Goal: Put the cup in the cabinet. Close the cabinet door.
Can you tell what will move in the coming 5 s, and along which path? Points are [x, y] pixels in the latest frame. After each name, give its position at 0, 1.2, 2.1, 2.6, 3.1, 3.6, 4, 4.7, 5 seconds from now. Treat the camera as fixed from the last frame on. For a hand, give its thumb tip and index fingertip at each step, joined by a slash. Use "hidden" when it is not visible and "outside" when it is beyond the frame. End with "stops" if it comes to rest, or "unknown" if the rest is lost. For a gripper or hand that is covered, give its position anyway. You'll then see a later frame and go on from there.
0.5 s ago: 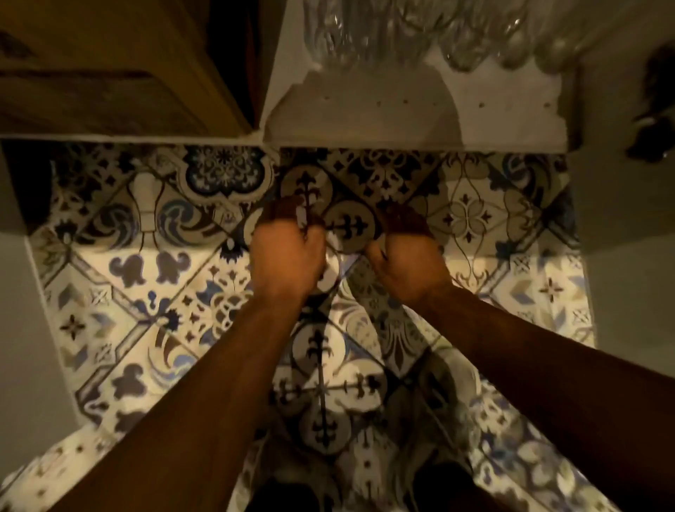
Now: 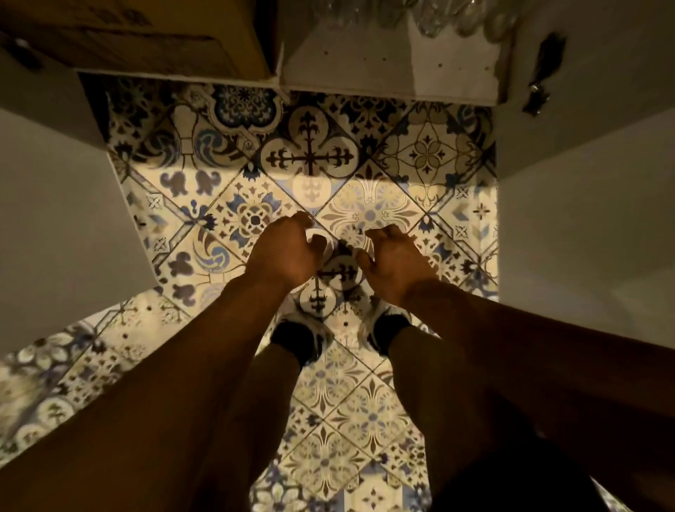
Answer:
white cabinet door: [58, 222] [58, 222] [58, 222] [27, 126] [27, 114] outside outside outside outside

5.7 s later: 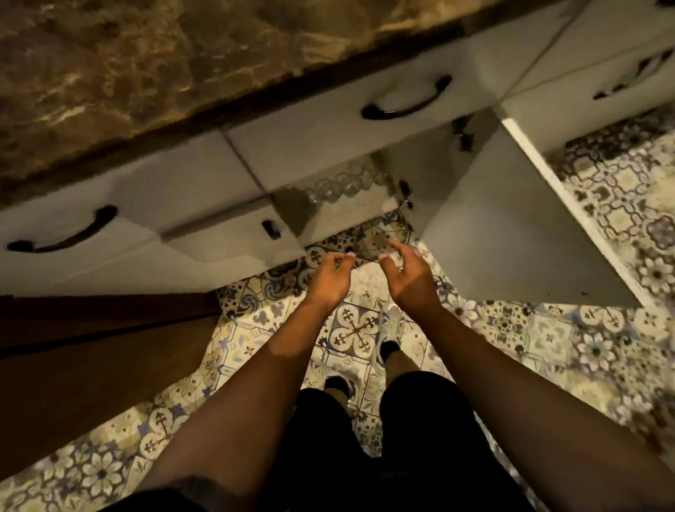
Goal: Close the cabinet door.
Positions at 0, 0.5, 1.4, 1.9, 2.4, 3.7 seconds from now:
white cabinet door: [517, 227] [517, 227] [497, 213] [461, 234] [424, 218] [394, 176]
left hand: [355, 253]/[353, 259] [547, 230]/[516, 226] [579, 268]/[561, 262] [495, 283]/[478, 270] [402, 280]/[408, 287] [294, 219]/[294, 226]
right hand: [385, 256]/[392, 244] [577, 237]/[577, 227] [596, 284]/[585, 274] [499, 319]/[494, 297] [405, 296]/[398, 284] [312, 205]/[312, 207]

